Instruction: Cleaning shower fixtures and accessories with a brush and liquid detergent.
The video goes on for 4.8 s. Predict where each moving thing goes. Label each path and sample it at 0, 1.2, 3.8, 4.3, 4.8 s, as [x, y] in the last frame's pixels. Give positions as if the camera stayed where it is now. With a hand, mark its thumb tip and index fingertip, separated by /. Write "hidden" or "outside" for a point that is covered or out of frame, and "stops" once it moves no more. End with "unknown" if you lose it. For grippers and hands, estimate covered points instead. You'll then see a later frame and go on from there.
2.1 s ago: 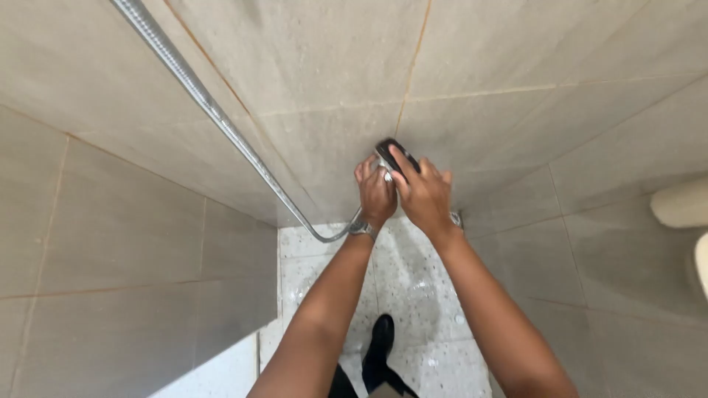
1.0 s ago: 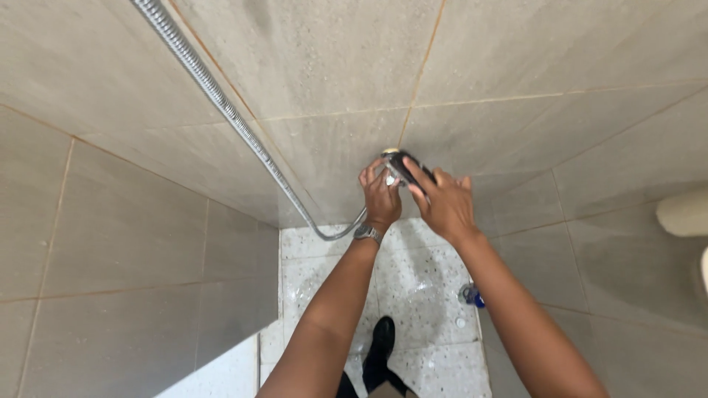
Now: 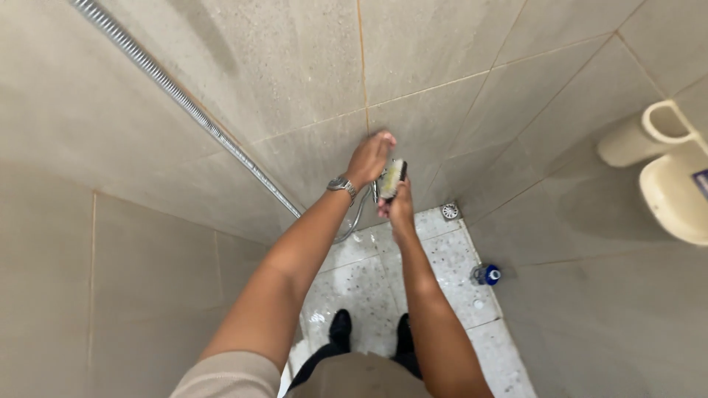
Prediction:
left hand: [386, 138]/[391, 144] [391, 124]/[400, 125] unknown

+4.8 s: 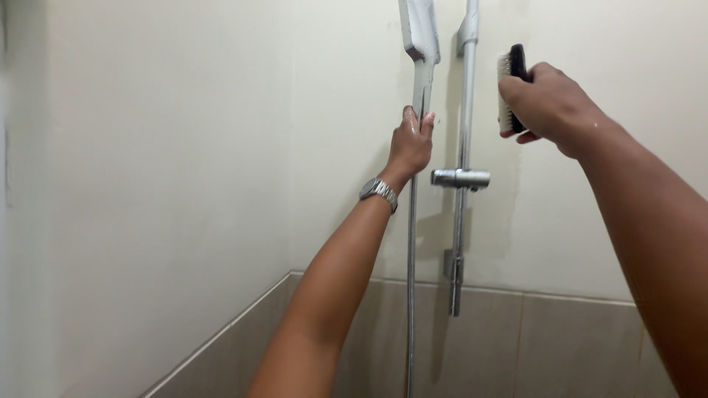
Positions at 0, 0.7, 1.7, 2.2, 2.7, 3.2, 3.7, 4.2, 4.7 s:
black scrub brush with pale bristles: [512, 91] [533, 379] outside outside outside outside outside stops
chrome handheld shower head with hose: [420, 42] [454, 373] outside outside outside outside outside outside outside
left hand: [433, 117]/[418, 122] outside outside outside outside outside outside outside outside
right hand: [513, 87]/[516, 99] [512, 378]/[509, 382] outside outside outside outside outside outside outside

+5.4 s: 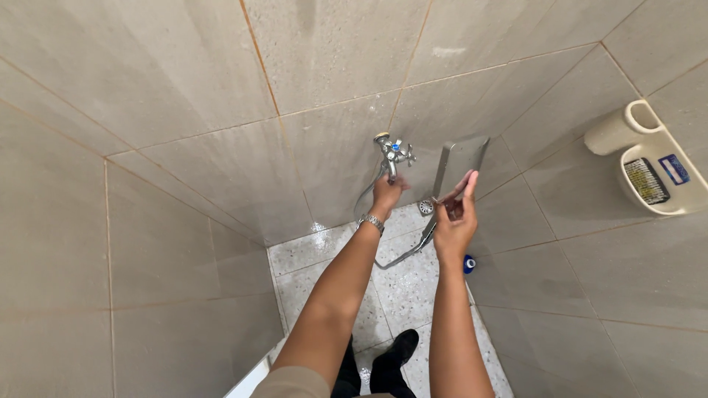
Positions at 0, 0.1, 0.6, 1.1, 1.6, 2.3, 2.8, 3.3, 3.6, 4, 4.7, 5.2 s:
chrome handheld shower head with hose: [457, 177] [456, 175] [453, 174] [448, 172] [398, 166] [419, 162] [425, 156] [429, 150] [425, 155] [412, 157] [411, 157] [414, 150]
left hand: [401, 177]/[403, 177] [400, 175]/[403, 175] [399, 174]/[398, 177] [422, 193]/[435, 195] [381, 177]/[393, 188] [408, 178]/[418, 191] [412, 168]/[424, 185] [419, 160]/[426, 178] [406, 168]/[412, 178] [392, 169]/[409, 184] [388, 168]/[409, 183] [391, 162]/[414, 177]
right hand: [434, 200]/[475, 174] [434, 200]/[475, 172] [436, 202]/[467, 170] [429, 205]/[461, 174] [432, 171]/[428, 158] [428, 158]/[414, 153] [432, 158]/[421, 157] [449, 120]/[420, 132] [471, 113]/[428, 115] [431, 139]/[421, 139] [433, 141]/[422, 138] [436, 153]/[417, 149]

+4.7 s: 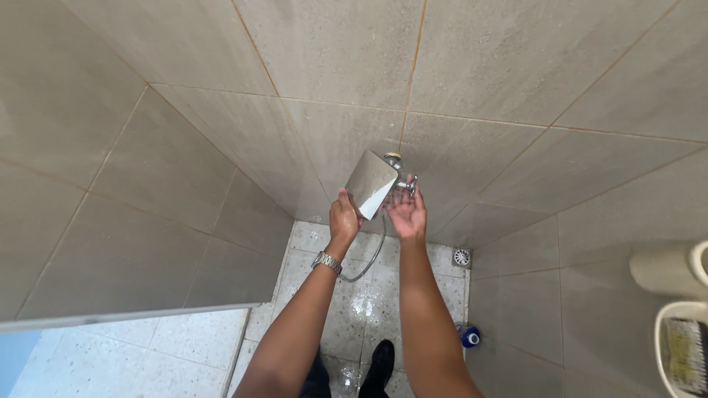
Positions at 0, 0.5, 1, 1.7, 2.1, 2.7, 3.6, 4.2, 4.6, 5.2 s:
chrome handheld shower head with hose: [371, 187] [377, 182] [362, 182] [350, 185] [346, 178] [328, 182] [368, 178] [408, 224] [400, 226] [403, 232]
left hand: [341, 187]/[359, 212] [347, 183]/[366, 208] [333, 185]/[354, 208] [320, 189]/[341, 212] [314, 183]/[333, 202] [303, 179]/[317, 198] [330, 170]/[351, 187] [364, 185]/[368, 176] [362, 197]/[370, 195] [373, 180]/[390, 185]
right hand: [419, 186]/[411, 178] [414, 198]/[403, 186] [392, 188]/[370, 195] [377, 171]/[384, 155] [372, 177]/[383, 156] [376, 181]/[376, 198] [355, 201]/[352, 197] [422, 233]/[394, 230] [394, 233]/[377, 225] [391, 228]/[380, 218]

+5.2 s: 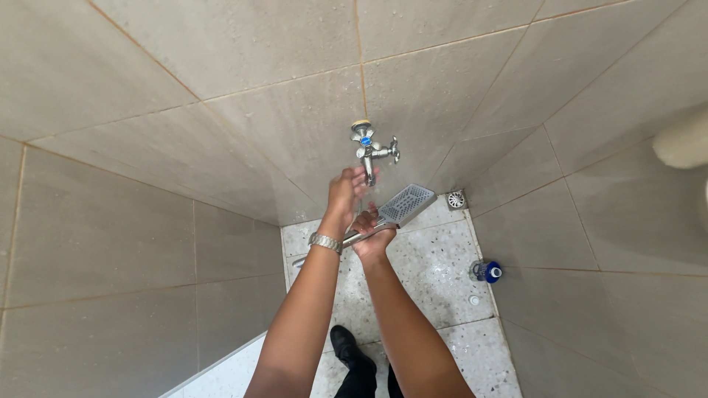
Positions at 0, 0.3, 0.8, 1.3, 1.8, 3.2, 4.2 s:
chrome handheld shower head with hose: [402, 209] [403, 199] [413, 187] [423, 180] [419, 177] [407, 204] [424, 201]
left hand: [350, 168]/[370, 166] [347, 145]/[364, 154] [378, 156]/[354, 137] [372, 152]/[358, 137] [371, 174]/[356, 155] [384, 206]/[384, 207] [360, 163]/[340, 140]
right hand: [388, 210]/[373, 204] [386, 204]/[372, 200] [421, 197]/[391, 205] [441, 190]/[415, 196] [440, 185]/[417, 190] [421, 208]/[409, 205] [437, 207]/[418, 200]

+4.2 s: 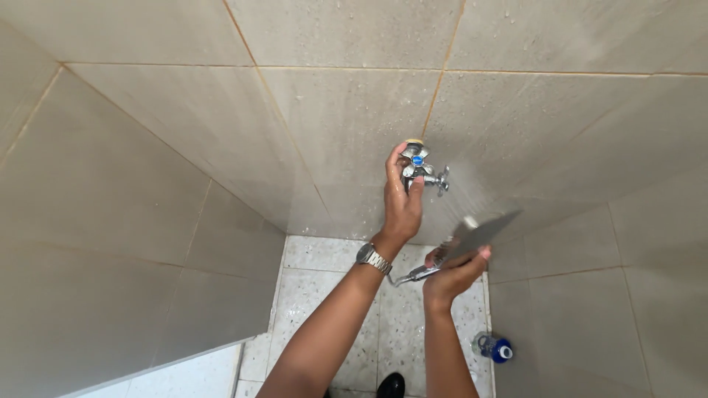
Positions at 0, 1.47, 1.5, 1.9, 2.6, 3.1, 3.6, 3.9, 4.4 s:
chrome handheld shower head with hose: [473, 241] [498, 231] [497, 228] [491, 197] [565, 210] [556, 217] [517, 193] [474, 179] [415, 153]
left hand: [418, 174]/[403, 144] [419, 175]/[411, 150] [418, 174]/[411, 150] [427, 183]/[415, 150] [446, 181]/[436, 180] [443, 192]/[433, 183] [473, 273]/[484, 248] [460, 271]/[447, 257] [383, 261]/[373, 256]
right hand: [489, 252]/[465, 238] [520, 245]/[493, 238] [519, 243]/[493, 241] [530, 211]/[500, 212] [603, 230]/[564, 233] [600, 236]/[555, 236] [558, 218]/[528, 215] [473, 195]/[503, 167] [398, 189]/[423, 155]

